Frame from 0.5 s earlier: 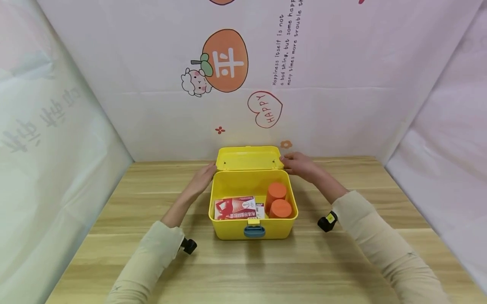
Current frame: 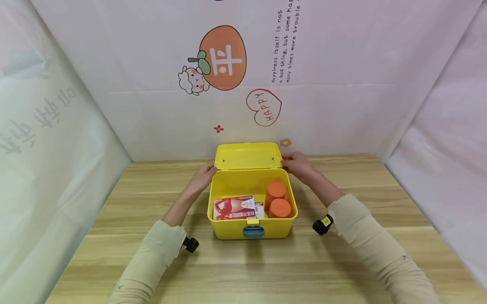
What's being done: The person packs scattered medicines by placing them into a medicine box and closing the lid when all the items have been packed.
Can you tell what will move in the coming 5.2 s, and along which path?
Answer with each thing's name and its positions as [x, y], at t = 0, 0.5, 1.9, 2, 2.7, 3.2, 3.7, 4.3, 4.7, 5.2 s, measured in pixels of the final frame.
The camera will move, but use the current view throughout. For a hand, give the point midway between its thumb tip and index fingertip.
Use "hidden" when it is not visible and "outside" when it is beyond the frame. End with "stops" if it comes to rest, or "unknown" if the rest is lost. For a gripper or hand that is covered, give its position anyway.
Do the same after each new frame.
yellow medicine box lid: [248, 156] [248, 151] [245, 141] [245, 141] [247, 141] [247, 143] [248, 146] [249, 148] [250, 151] [250, 158]
left hand: [225, 164] [224, 159] [219, 156] [219, 156] [218, 157] [218, 158] [216, 159] [214, 159] [211, 160] [211, 166]
right hand: [283, 159] [284, 153] [286, 148] [287, 148] [289, 150] [290, 151] [290, 153] [295, 159] [297, 162] [299, 171]

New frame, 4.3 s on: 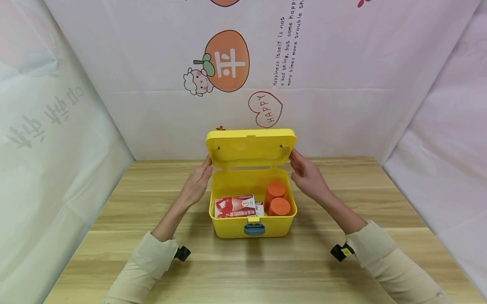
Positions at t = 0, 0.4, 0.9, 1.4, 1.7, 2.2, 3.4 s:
yellow medicine box lid: [251, 148] [252, 150] [252, 157] [252, 168] [253, 172] [253, 179] [253, 189]
left hand: [217, 158] [214, 159] [214, 164] [214, 169] [212, 172] [213, 175] [214, 184]
right hand: [295, 159] [297, 162] [299, 171] [299, 181] [300, 184] [301, 187] [299, 192]

